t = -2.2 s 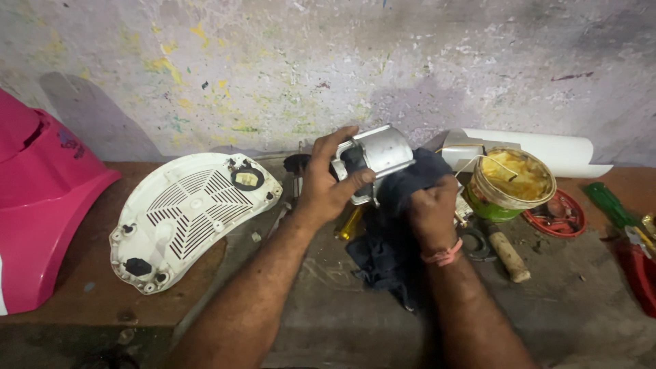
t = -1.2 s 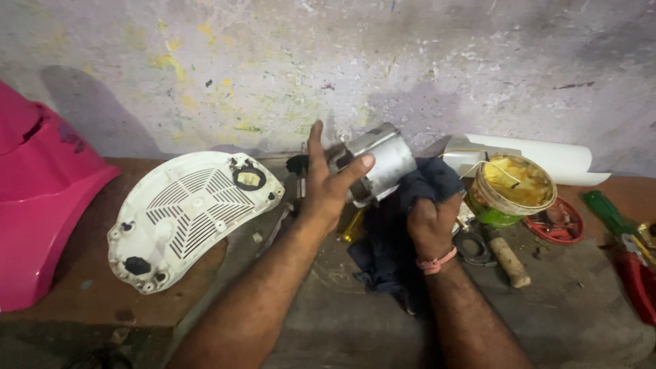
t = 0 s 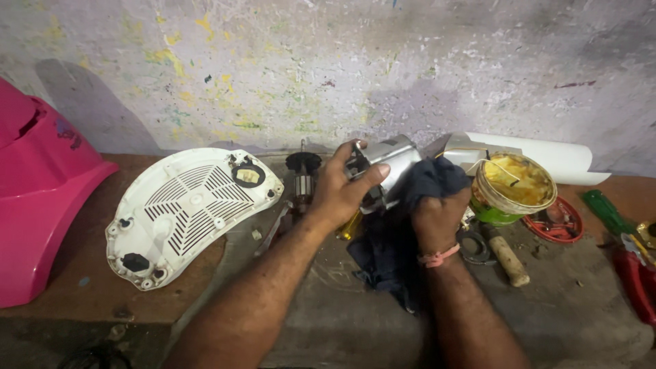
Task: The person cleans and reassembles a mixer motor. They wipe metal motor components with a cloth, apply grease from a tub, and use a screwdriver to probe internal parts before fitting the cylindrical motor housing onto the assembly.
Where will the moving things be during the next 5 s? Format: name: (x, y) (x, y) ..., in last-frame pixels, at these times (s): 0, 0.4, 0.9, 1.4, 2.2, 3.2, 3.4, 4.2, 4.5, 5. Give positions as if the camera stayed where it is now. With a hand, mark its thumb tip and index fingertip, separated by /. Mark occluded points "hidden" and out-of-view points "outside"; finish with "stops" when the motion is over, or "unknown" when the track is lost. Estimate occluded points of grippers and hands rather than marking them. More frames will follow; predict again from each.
silver cylindrical motor housing: (387, 167) (386, 161) (389, 161) (392, 161) (378, 170) (375, 169) (373, 175) (372, 176) (380, 175) (369, 177)
left hand: (382, 170)/(366, 145) (378, 163)/(363, 136) (379, 163)/(368, 137) (384, 169)/(371, 140) (365, 161)/(360, 138) (358, 160)/(352, 135) (353, 154)/(357, 141) (348, 153)/(357, 142) (361, 168)/(362, 139) (343, 149)/(356, 142)
right hand: (419, 177)/(414, 177) (396, 184)/(404, 162) (404, 187)/(419, 162) (418, 177)/(408, 186) (413, 178)/(420, 182) (420, 200)/(417, 176) (400, 210)/(388, 195) (396, 211)/(387, 191) (412, 190)/(409, 182) (400, 206)/(390, 195)

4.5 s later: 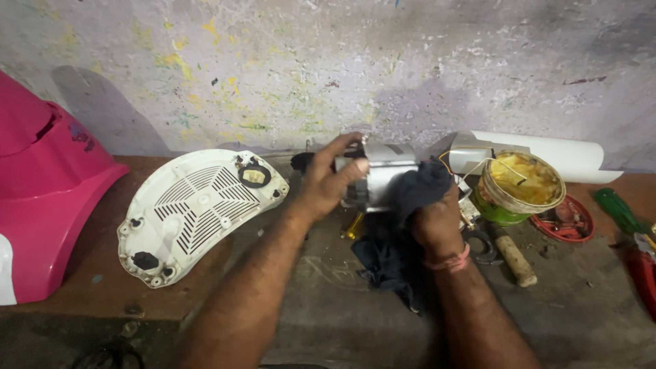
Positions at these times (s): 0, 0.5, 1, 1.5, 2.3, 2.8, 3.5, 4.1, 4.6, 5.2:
silver cylindrical motor housing: (381, 174) (370, 176) (381, 172) (378, 174) (369, 172) (336, 124) (375, 172) (366, 185) (356, 199) (356, 199)
dark blue cloth: (398, 231) (396, 232) (398, 231) (397, 232) (399, 228) (444, 266) (415, 274) (421, 246) (412, 203) (400, 237)
left hand: (362, 167)/(363, 139) (344, 149)/(358, 142) (364, 176)/(362, 140) (355, 161)/(358, 137) (339, 151)/(345, 136) (305, 100)/(293, 93) (390, 164)/(373, 108) (392, 146)/(377, 120) (374, 206)/(410, 192) (380, 154)/(383, 172)
right hand: (414, 189)/(411, 181) (402, 205)/(392, 194) (417, 182)/(406, 181) (409, 195)/(407, 180) (404, 192)/(412, 188) (467, 275)/(458, 246) (404, 283)/(426, 288) (416, 263)/(421, 226) (384, 209)/(389, 180) (394, 231)/(384, 191)

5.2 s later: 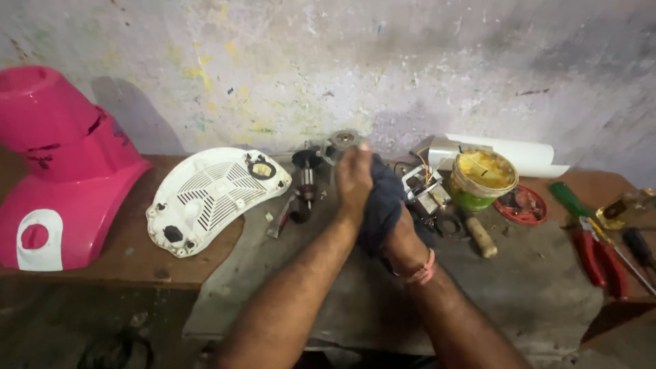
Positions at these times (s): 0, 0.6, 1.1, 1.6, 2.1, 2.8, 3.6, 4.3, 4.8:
dark blue cloth: (380, 205) (381, 190) (398, 159) (414, 166) (466, 130) (501, 124) (553, 276) (473, 281) (466, 288)
left hand: (364, 141)/(367, 158) (378, 144)/(376, 157) (418, 179)/(414, 161) (407, 85)/(418, 79) (406, 20)/(408, 15) (392, 100)/(369, 99) (489, 201)/(490, 195) (438, 207)/(456, 192) (430, 206)/(451, 188)
right hand: (374, 194)/(367, 167) (361, 238)/(368, 215) (473, 178)/(394, 159) (429, 193)/(437, 163) (539, 138)/(522, 119) (595, 55)/(581, 52) (571, 213)/(571, 207) (470, 253)/(487, 216) (460, 247)/(485, 221)

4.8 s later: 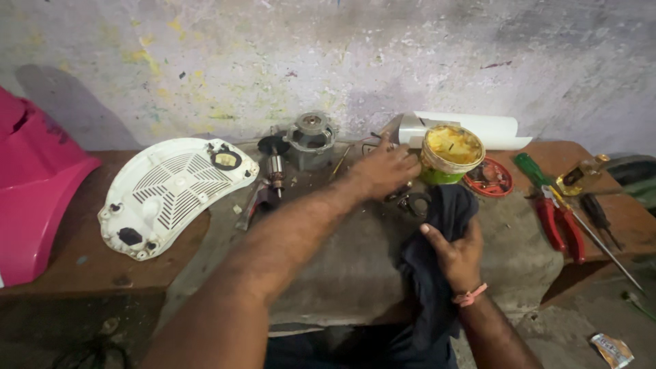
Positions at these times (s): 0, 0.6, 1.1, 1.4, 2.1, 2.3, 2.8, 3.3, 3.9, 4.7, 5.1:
dark blue cloth: (433, 266) (415, 280) (418, 290) (415, 283) (407, 275) (387, 268) (405, 280) (397, 281) (393, 280) (370, 271) (365, 268)
motor stator assembly with wires: (392, 174) (347, 196) (350, 194) (349, 193) (348, 190) (349, 187) (352, 190) (352, 188) (352, 190) (353, 190) (356, 185)
left hand: (396, 185)/(415, 166) (349, 218)/(362, 167) (346, 220)/(368, 171) (350, 219)/(368, 168) (346, 218)/(366, 171) (348, 217)/(367, 169) (348, 218)/(368, 169) (348, 219)/(369, 170) (345, 220)/(368, 174) (351, 214)/(368, 173) (353, 213)/(368, 171)
right hand: (425, 226)/(448, 198) (399, 246)/(403, 211) (382, 233)/(371, 205) (375, 225)/(371, 209) (379, 232)/(361, 206) (373, 226)/(360, 216) (385, 226)/(381, 214) (376, 229)/(375, 217) (368, 233)/(358, 214) (380, 225)/(361, 216) (362, 208)/(347, 210)

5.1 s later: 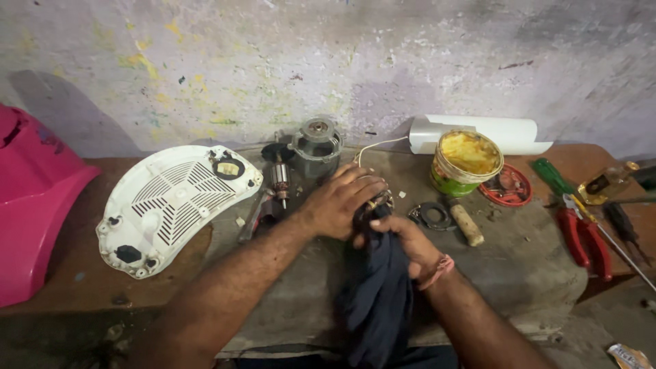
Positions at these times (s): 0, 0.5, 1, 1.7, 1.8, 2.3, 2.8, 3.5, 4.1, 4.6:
dark blue cloth: (379, 287) (380, 285) (387, 286) (385, 289) (392, 289) (409, 276) (416, 279) (415, 267) (410, 269) (552, 233)
left hand: (365, 227)/(382, 182) (357, 224)/(381, 185) (365, 225)/(382, 182) (363, 223)/(383, 182) (365, 227)/(384, 180) (366, 241)/(371, 150) (367, 236)/(370, 148) (373, 226)/(365, 148) (366, 226)/(357, 148) (367, 226)/(365, 152)
right hand: (375, 222)/(359, 224) (387, 231)/(369, 224) (381, 232)/(367, 228) (383, 234)/(369, 227) (389, 243)/(376, 233) (404, 213)/(408, 183) (387, 210)/(389, 197) (412, 182)/(420, 168) (381, 183)/(374, 174) (642, 143)/(626, 139)

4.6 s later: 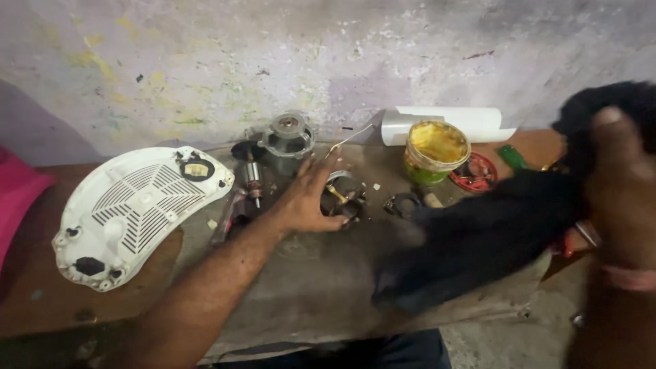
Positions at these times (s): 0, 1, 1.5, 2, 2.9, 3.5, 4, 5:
dark blue cloth: (518, 220) (484, 249) (490, 235) stops
yellow-handled screwdriver: hidden hidden hidden hidden hidden (433, 283) (455, 233) (433, 181)
left hand: (345, 222)/(339, 147) (341, 219)/(341, 149) (342, 217)/(343, 149) (339, 213)/(344, 158) (345, 192)/(354, 170) (349, 217)/(341, 160) (333, 214)/(332, 164) (331, 212)/(332, 164)
right hand: (597, 129)/(583, 127) (456, 196)/(461, 180) (569, 216)/(592, 213) unknown

